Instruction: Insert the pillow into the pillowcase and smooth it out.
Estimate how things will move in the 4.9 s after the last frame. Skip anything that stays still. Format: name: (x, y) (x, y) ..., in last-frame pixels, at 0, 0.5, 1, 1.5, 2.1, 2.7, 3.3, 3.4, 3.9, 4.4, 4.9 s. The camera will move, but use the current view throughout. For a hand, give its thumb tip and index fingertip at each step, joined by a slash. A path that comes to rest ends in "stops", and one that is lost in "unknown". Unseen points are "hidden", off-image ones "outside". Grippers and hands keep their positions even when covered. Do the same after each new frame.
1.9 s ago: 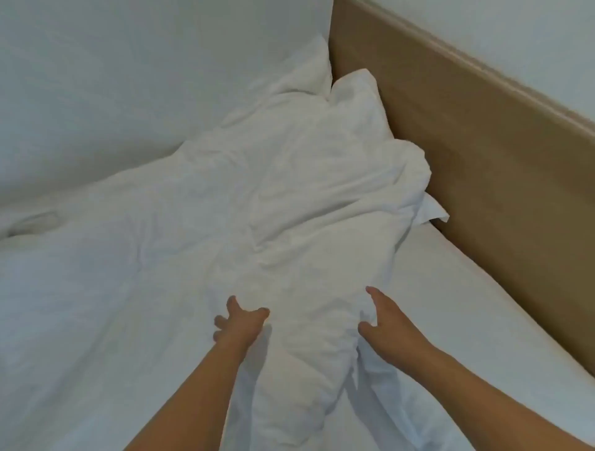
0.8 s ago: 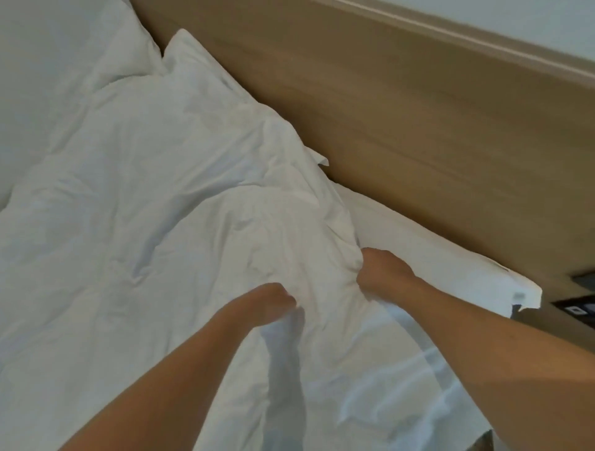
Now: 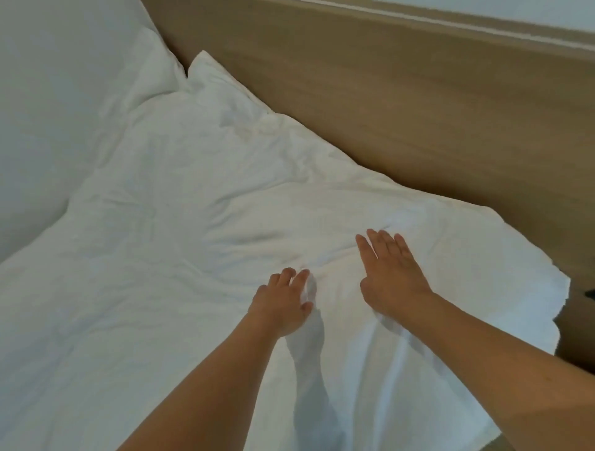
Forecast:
white duvet: (242, 260) (242, 260) (242, 260) (242, 260) outside outside outside outside outside outside (8, 365)
left hand: (311, 298)/(305, 266) outside outside outside outside outside outside outside outside outside outside
right hand: (368, 270)/(361, 230) outside/(13, 407) outside outside outside outside outside outside outside outside outside/(4, 363)

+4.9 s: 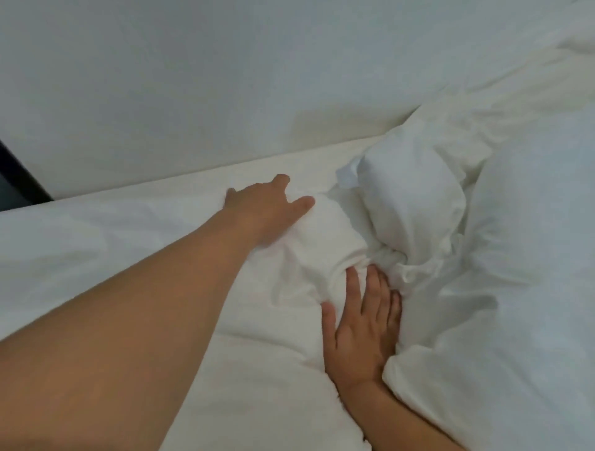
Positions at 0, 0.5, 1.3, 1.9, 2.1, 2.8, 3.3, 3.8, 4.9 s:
white duvet: (390, 279) (402, 257) (249, 274) (182, 304) (141, 341) outside outside outside outside
left hand: (308, 197)/(285, 181) (320, 226)/(314, 215) (164, 205)/(170, 201) (105, 264)/(93, 236) (58, 293)/(86, 246) outside outside outside outside
right hand: (332, 299)/(354, 273) (332, 293)/(346, 276) (234, 264)/(242, 236) (244, 279)/(245, 235) (235, 293)/(248, 244) (18, 325)/(42, 279) (46, 309)/(59, 266) outside outside

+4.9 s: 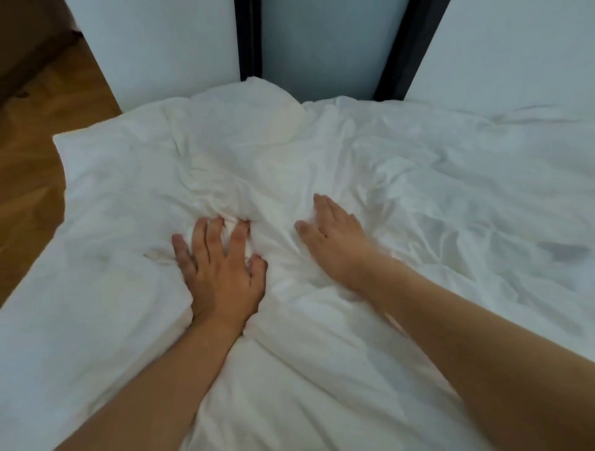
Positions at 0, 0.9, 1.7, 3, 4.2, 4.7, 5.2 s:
white duvet: (307, 260) outside outside hidden hidden hidden hidden
left hand: (249, 260)/(238, 232) outside outside unknown
right hand: (302, 220)/(316, 195) outside outside unknown

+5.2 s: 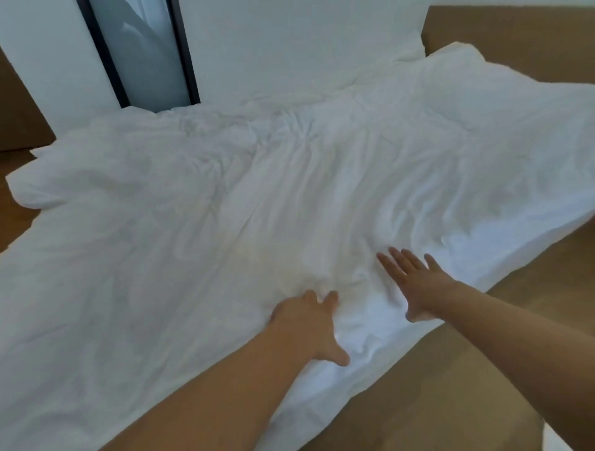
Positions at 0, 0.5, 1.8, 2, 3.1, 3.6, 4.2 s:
white duvet: (279, 223) (320, 212) (227, 238) (222, 240) (263, 170) outside outside
left hand: (345, 358)/(334, 295) (355, 362)/(340, 354) (143, 280)/(142, 282) (165, 216)/(172, 231) (187, 229)/(174, 242) outside unknown
right hand: (411, 310)/(382, 251) (438, 285)/(432, 284) (192, 327)/(227, 306) (201, 343)/(206, 334) (286, 219)/(285, 220) outside outside

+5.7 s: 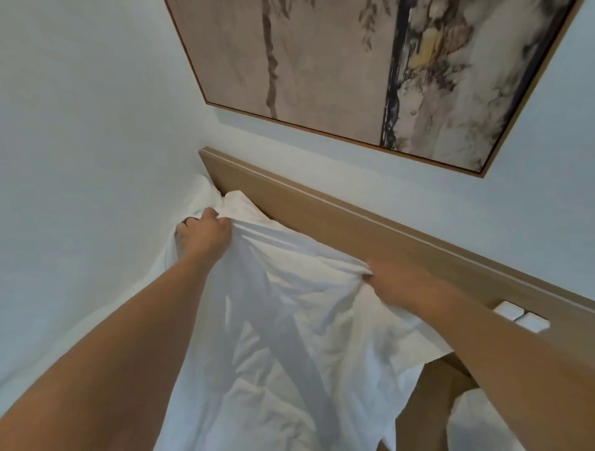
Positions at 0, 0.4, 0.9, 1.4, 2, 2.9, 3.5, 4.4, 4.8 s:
white duvet: (279, 325) (294, 297) (290, 296) (240, 337) (240, 337) (173, 299) (143, 287) (147, 245) (204, 249)
left hand: (215, 218)/(210, 216) (292, 247)/(288, 247) (329, 278)/(324, 262) (223, 340)/(215, 330) (193, 426)/(186, 406) (108, 281)/(99, 278) (106, 245)/(109, 245) (105, 188)/(109, 185) (210, 218)/(207, 210)
right hand: (364, 272)/(370, 273) (381, 296)/(389, 293) (390, 298)/(388, 280) (269, 307)/(255, 296) (232, 371)/(205, 365) (189, 257)/(187, 262) (155, 242)/(165, 226) (179, 214)/(182, 213) (219, 230)/(222, 216)

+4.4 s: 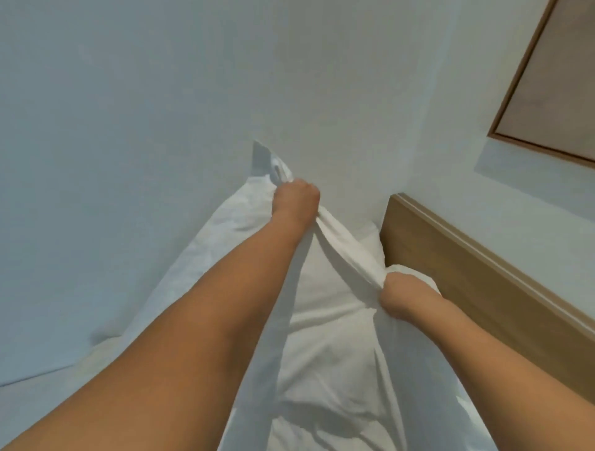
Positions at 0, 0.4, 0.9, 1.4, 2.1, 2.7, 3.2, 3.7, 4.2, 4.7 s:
white duvet: (316, 325) (348, 338) (346, 319) (351, 326) (355, 319) (335, 318) (349, 341) (364, 391) (385, 446) outside
left hand: (300, 197)/(304, 196) (373, 294)/(369, 279) (367, 305)/(362, 289) (363, 311)/(366, 301) (361, 287)/(362, 275) (366, 345)/(359, 326) (356, 363)/(347, 341) (377, 384)/(365, 357) outside/(392, 416) outside
right hand: (387, 294)/(386, 290) (382, 322)/(395, 303) (376, 326)/(384, 316) (380, 333)/(379, 325) (366, 316)/(373, 304) (367, 315)/(373, 302) (368, 313)/(373, 299) (425, 376)/(427, 355) outside/(448, 432) (528, 422)/(524, 422)

